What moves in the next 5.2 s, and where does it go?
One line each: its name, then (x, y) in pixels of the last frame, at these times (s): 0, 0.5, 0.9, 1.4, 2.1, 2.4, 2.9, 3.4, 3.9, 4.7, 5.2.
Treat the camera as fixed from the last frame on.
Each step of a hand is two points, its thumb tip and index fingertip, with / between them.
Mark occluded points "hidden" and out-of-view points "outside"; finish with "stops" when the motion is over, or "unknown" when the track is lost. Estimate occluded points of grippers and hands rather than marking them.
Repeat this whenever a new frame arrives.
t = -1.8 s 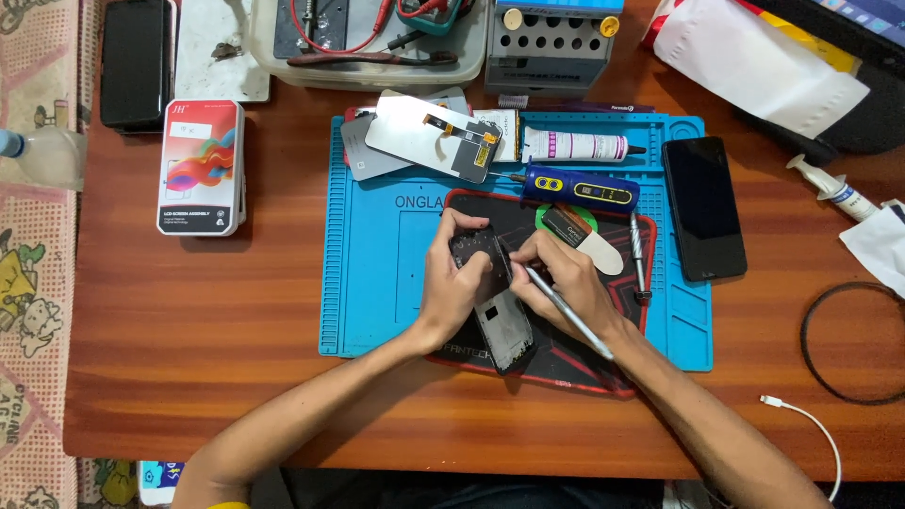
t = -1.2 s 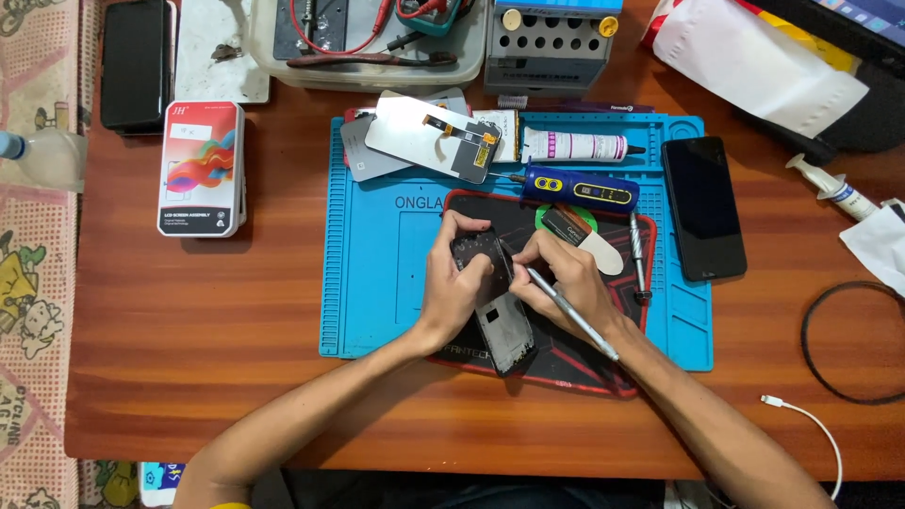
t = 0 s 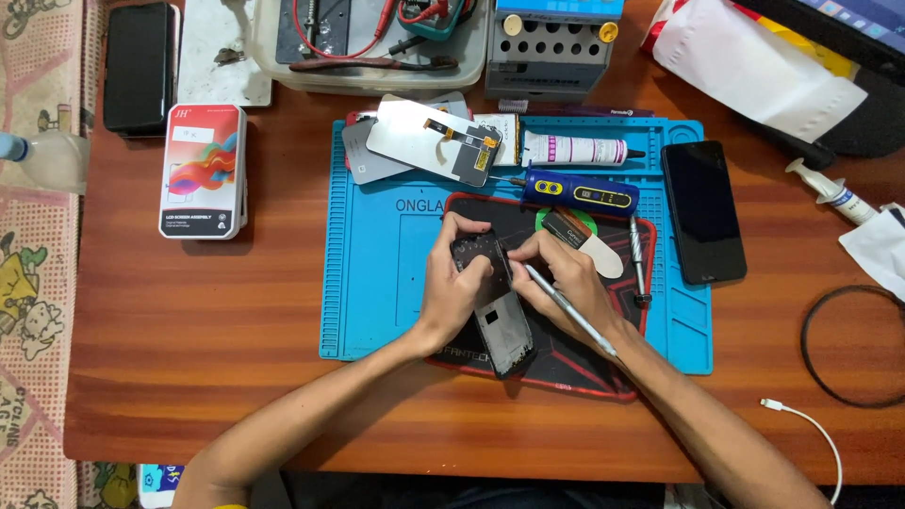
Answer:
disassembled phone frame: (493, 303) (492, 302) (493, 304) (479, 280) (473, 279) (474, 280) stops
silver precision knife tool: (563, 303) (564, 308) (568, 307) (577, 331) (560, 328) (559, 327) (556, 327) (553, 331) (553, 333) (556, 317) (562, 323)
left hand: (484, 266)/(486, 239) (483, 268)/(485, 239) (485, 270)/(487, 240) (470, 253)/(463, 219) (465, 246)/(455, 217) (465, 249)/(454, 217) (464, 248)/(455, 218) (466, 254)/(457, 222) stops
right hand: (513, 262)/(515, 259) (514, 267)/(516, 264) (515, 265)/(516, 262) (517, 287)/(522, 282) (513, 282)/(516, 281) (511, 284)/(516, 283) (511, 284)/(515, 283) (509, 285)/(513, 291) (513, 289)/(519, 298) (513, 278)/(514, 275) (517, 284)/(520, 285)

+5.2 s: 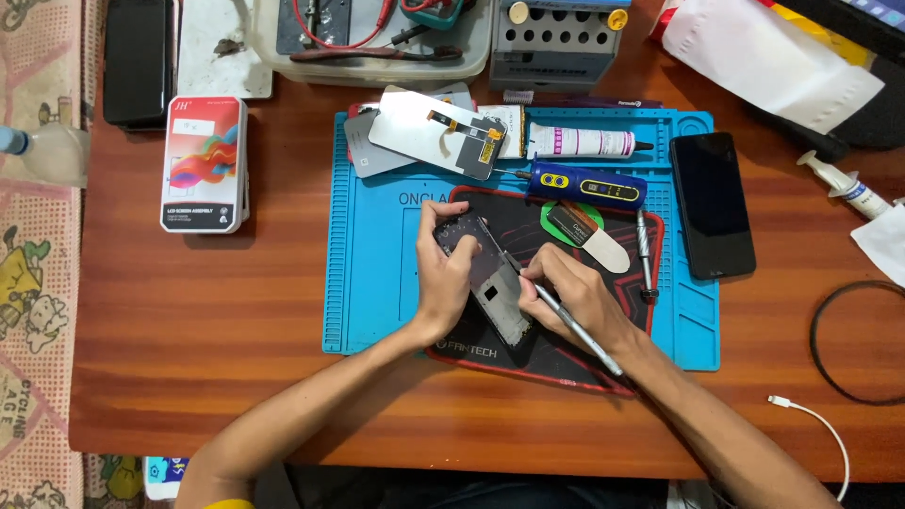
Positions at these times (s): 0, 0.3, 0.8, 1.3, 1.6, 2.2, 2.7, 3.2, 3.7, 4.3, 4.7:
disassembled phone frame: (484, 280) (484, 281) (485, 282) (487, 284) (487, 285) (486, 286) (489, 286) (493, 291) (497, 295) stops
silver precision knife tool: (567, 318) (569, 317) (564, 309) (580, 319) (568, 314) (570, 314) (567, 314) (559, 302) (559, 303) (559, 301) (565, 317)
left hand: (470, 247)/(468, 215) (472, 248)/(468, 215) (474, 249)/(469, 217) (476, 250)/(473, 219) (476, 250)/(473, 222) (476, 249)/(473, 220) (476, 252)/(475, 223) (481, 254)/(480, 221) (486, 260)/(485, 228) stops
right hand: (521, 279)/(525, 280) (523, 278)/(527, 279) (518, 269)/(522, 270) (530, 279)/(536, 280) (521, 275)/(525, 278) (524, 279)/(528, 277) (521, 274)/(527, 275) (514, 260)/(517, 258) (514, 259)/(518, 258) (515, 258)/(520, 260) (521, 276)/(528, 276)

